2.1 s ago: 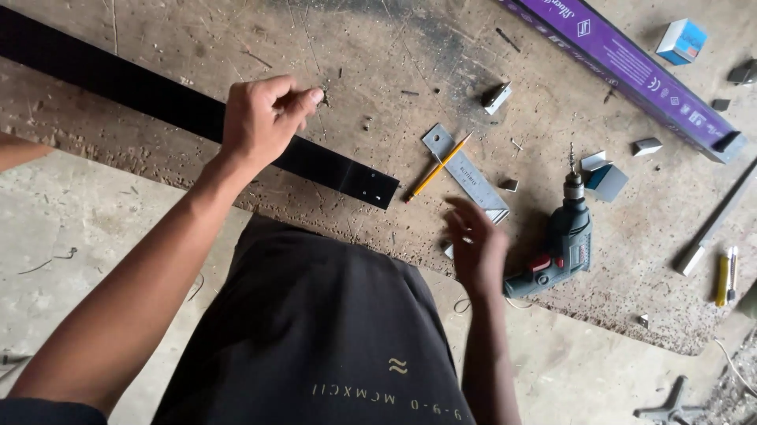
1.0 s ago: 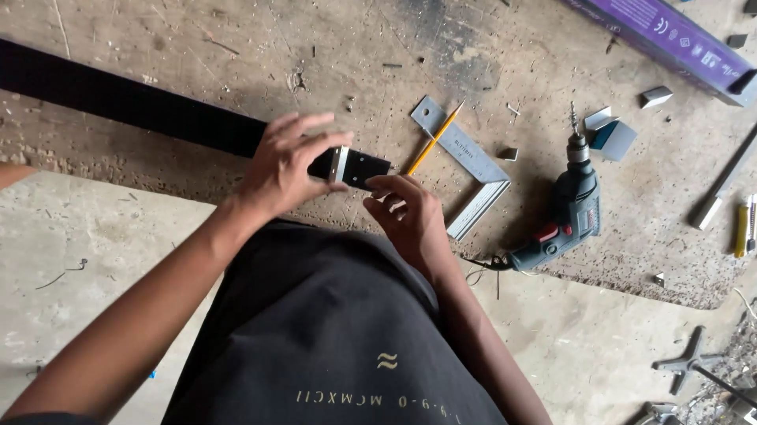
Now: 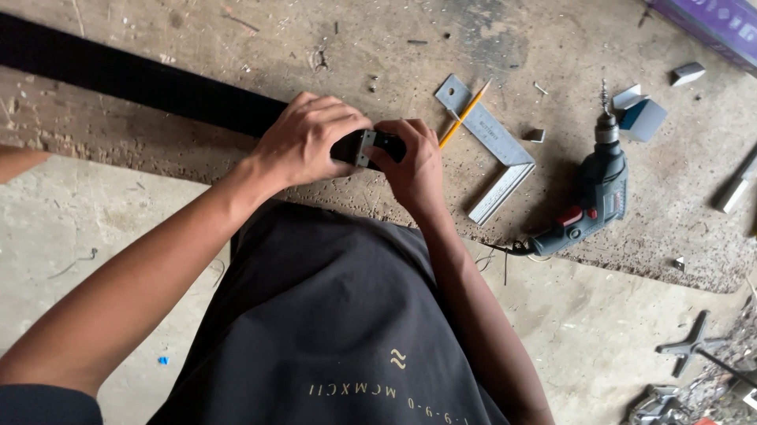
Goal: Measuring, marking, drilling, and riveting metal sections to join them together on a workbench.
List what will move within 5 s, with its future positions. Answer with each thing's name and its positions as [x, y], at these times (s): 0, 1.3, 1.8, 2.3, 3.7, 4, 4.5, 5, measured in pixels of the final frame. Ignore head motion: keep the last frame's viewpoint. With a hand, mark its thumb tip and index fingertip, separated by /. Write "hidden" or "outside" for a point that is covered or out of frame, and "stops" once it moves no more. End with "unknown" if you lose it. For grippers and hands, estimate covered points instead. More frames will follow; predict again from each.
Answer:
small silver angle bracket with holes: [364, 148] [356, 148] [356, 146] [355, 147] [355, 153] stops
dark green corded electric drill: [602, 189] [602, 189] [602, 189] [602, 189] [597, 193] [606, 198] [568, 273] [494, 243]
left hand: [373, 171]/[367, 129] [366, 170]/[366, 123] [360, 178]/[367, 120] stops
right hand: [363, 151]/[377, 126] [368, 152]/[377, 129] [365, 150]/[375, 129] [366, 150]/[374, 129] [580, 223]/[565, 211] [585, 224]/[581, 213] [523, 338]/[539, 287] [478, 301]/[486, 258]

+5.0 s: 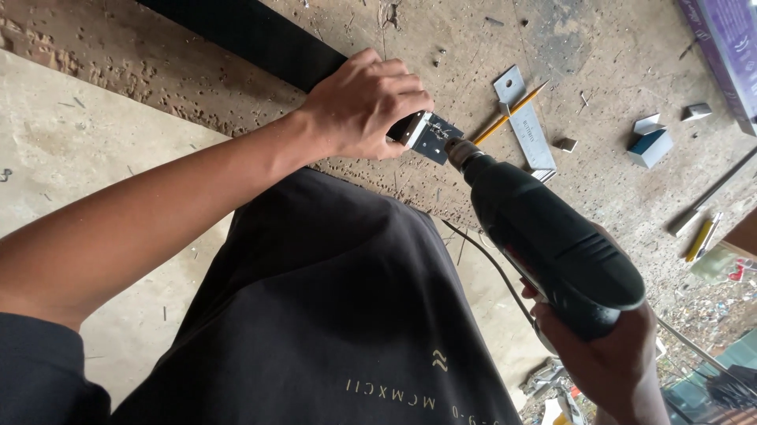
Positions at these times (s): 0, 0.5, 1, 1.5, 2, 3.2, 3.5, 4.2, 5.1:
dark green corded electric drill: [554, 250] [544, 239] [532, 231] [545, 208] [543, 215] [524, 221] [524, 218] [512, 225] [519, 221]
left hand: [402, 154]/[426, 102] [403, 153]/[426, 101] [403, 151]/[426, 100] [404, 147]/[422, 100] [401, 155]/[426, 107] [404, 157]/[420, 115] stops
right hand: [540, 307]/[552, 267] [540, 295]/[575, 220] [549, 295]/[562, 204] [580, 275]/[566, 174] [580, 275]/[561, 175] [580, 282]/[534, 178] [579, 282]/[534, 172] [604, 292]/[521, 181] [603, 282]/[535, 181]

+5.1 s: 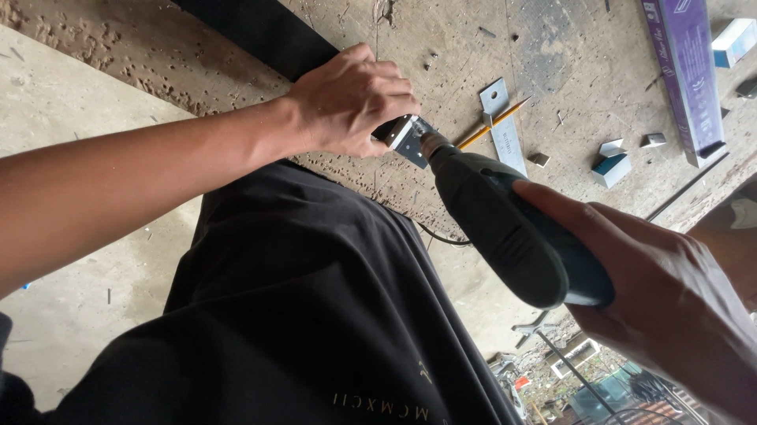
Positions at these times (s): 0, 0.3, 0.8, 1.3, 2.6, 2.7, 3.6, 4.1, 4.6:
dark green corded electric drill: [509, 228] [523, 226] [532, 225] [518, 227] [531, 224] [531, 224] [612, 267] [577, 219] [586, 218]
left hand: [390, 151]/[411, 106] [390, 150]/[411, 107] [391, 150]/[412, 107] [389, 151]/[414, 106] [388, 154]/[407, 114] [389, 148]/[404, 114] [388, 145]/[419, 110] [391, 151]/[410, 108] [397, 146]/[426, 101]
right hand: [584, 294]/[531, 188] [577, 283]/[540, 185] [566, 288]/[549, 189] [579, 293]/[537, 190] [558, 287]/[553, 189] [558, 286]/[550, 190] [599, 306]/[601, 266] [572, 244]/[572, 236] [515, 125]/[544, 84]

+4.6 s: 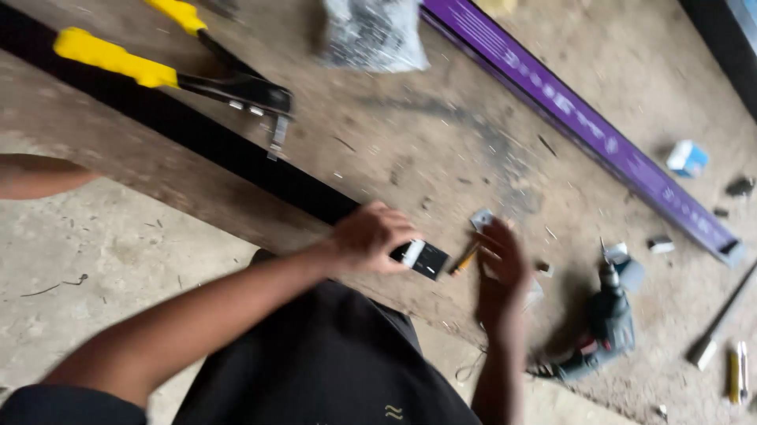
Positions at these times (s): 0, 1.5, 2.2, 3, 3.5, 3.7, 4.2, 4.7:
hand rivet gun with yellow grips: [195, 65] [546, 311] [539, 307] [435, 315] [422, 307] [420, 316] [422, 315] [418, 308]
right hand: [480, 248]/[492, 221] [536, 301]/[550, 308] [510, 332]/[525, 288] [423, 308]/[424, 322] [398, 299]/[421, 317] [410, 327]/[420, 332] [403, 314]/[410, 319] [410, 321]/[420, 318]

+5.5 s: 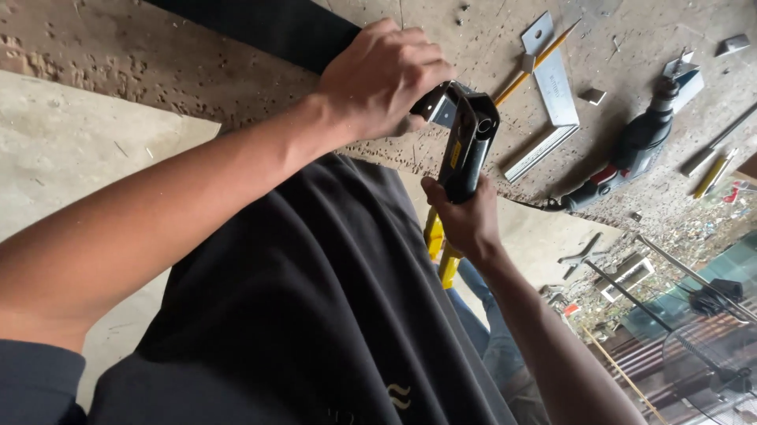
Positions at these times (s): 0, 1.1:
small silver angle bracket with holes: [433, 104] [436, 120]
hand rivet gun with yellow grips: [458, 183] [478, 212]
left hand: [444, 81]/[448, 74] [427, 135]/[450, 90]
right hand: [425, 181]/[439, 198] [460, 199]/[466, 216]

